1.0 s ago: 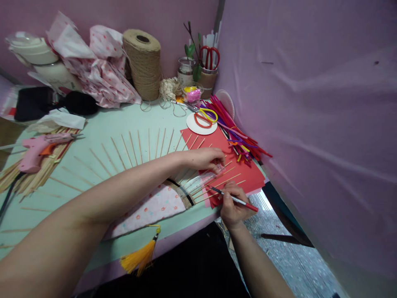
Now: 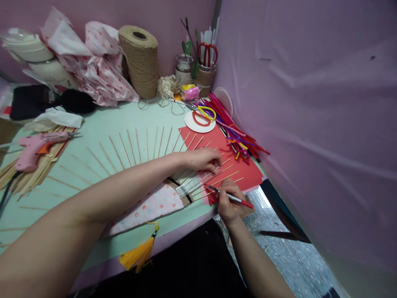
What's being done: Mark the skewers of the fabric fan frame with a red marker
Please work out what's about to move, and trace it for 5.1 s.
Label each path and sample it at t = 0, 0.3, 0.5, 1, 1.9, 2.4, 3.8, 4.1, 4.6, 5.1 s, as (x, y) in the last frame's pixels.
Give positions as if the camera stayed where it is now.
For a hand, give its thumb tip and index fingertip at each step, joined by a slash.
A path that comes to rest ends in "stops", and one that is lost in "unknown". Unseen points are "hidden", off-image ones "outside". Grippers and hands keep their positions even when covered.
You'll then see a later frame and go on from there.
red and white marker: (230, 196) (228, 197) (225, 197) (227, 198) (226, 197) (227, 197) (234, 198) (234, 198) (234, 197) (238, 198)
right hand: (221, 189)/(219, 193) (219, 190)/(217, 195) (218, 190)/(215, 197) (218, 190)/(215, 195) (217, 190)/(215, 195) (218, 189)/(216, 195) (226, 190)/(222, 194) (225, 189)/(222, 194) (225, 189)/(222, 193) (231, 190)/(227, 194)

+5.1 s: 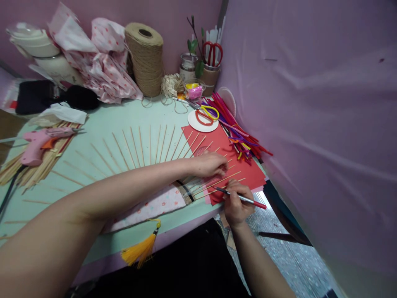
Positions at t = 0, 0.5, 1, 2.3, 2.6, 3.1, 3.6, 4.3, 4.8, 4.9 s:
red and white marker: (241, 198) (236, 205) (233, 202) (233, 202) (233, 202) (236, 202) (239, 200) (245, 201) (247, 210) (243, 212)
left hand: (225, 175)/(225, 172) (225, 178)/(225, 173) (226, 177)/(225, 174) (225, 178)/(225, 174) (225, 178)/(225, 174) (225, 178)/(225, 174) (227, 172)/(229, 169) (230, 179)/(233, 176) (229, 180)/(230, 178) (229, 182)/(230, 179)
right hand: (233, 189)/(229, 194) (226, 198)/(223, 200) (223, 195)/(220, 197) (224, 195)/(220, 198) (224, 194)/(221, 199) (227, 195)/(223, 199) (232, 193)/(228, 197) (235, 194)/(232, 196) (237, 202)/(233, 206) (233, 203)/(229, 207)

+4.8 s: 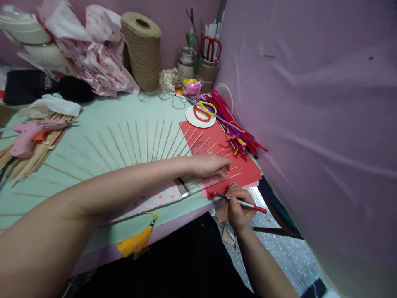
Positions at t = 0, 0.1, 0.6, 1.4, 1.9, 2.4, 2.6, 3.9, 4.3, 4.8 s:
red and white marker: (241, 203) (238, 204) (234, 203) (233, 202) (233, 202) (232, 201) (233, 201) (227, 212) stops
right hand: (232, 195)/(228, 199) (228, 197)/(225, 200) (223, 196)/(220, 197) (224, 195)/(220, 197) (224, 195)/(220, 198) (224, 194)/(220, 197) (223, 193)/(221, 198) (213, 198)/(214, 199) stops

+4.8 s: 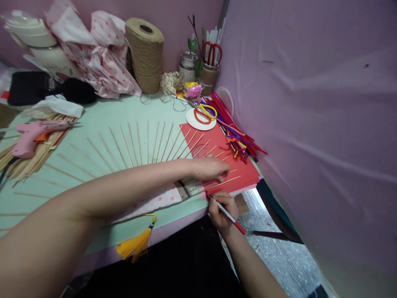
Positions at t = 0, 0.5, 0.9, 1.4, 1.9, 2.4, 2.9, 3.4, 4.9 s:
red and white marker: (227, 214) (234, 225) (226, 220) (221, 217) (219, 213) (219, 212) (218, 211) (218, 211) (221, 204)
clear plastic ruler: (202, 186) (210, 162) (185, 132) (192, 161) (194, 169) (193, 169) (192, 170) (194, 172) (191, 154)
left hand: (224, 180)/(224, 179) (226, 153)/(228, 149) (194, 118)/(196, 116) (207, 150)/(207, 147) (212, 155)/(212, 152) (213, 157)/(212, 153) (211, 159)/(212, 156) (214, 163)/(212, 160) (204, 143)/(204, 139)
right hand: (213, 200)/(214, 202) (215, 206)/(218, 207) (210, 204)/(211, 204) (206, 202)/(206, 203) (204, 200)/(205, 201) (204, 200)/(205, 201) (204, 199)/(204, 200) (204, 199)/(205, 200) (207, 191)/(208, 189)

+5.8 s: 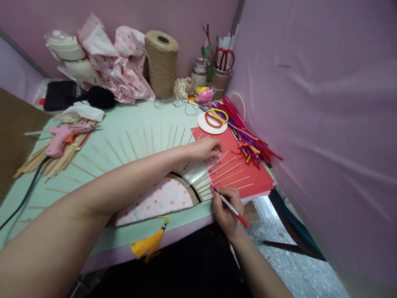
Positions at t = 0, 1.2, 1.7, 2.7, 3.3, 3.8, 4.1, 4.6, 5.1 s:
red and white marker: (229, 205) (229, 206) (236, 206) (225, 192) stops
left hand: (219, 156)/(220, 153) (221, 164)/(221, 161) (222, 164)/(221, 163) (221, 164)/(218, 164) stops
right hand: (217, 193)/(218, 193) (217, 193)/(218, 193) (221, 191)/(222, 191) (213, 183)/(213, 183) stops

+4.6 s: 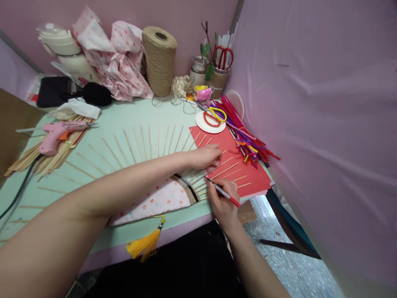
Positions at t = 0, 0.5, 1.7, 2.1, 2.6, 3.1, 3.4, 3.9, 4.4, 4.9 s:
red and white marker: (223, 192) (222, 193) (222, 194) (222, 193) (222, 194) (223, 193) (224, 189) (218, 184) stops
left hand: (218, 164)/(216, 164) (218, 164)/(216, 164) (212, 155)/(214, 151) (212, 154)/(213, 152) (211, 157)/(214, 154) (212, 159)/(211, 158) stops

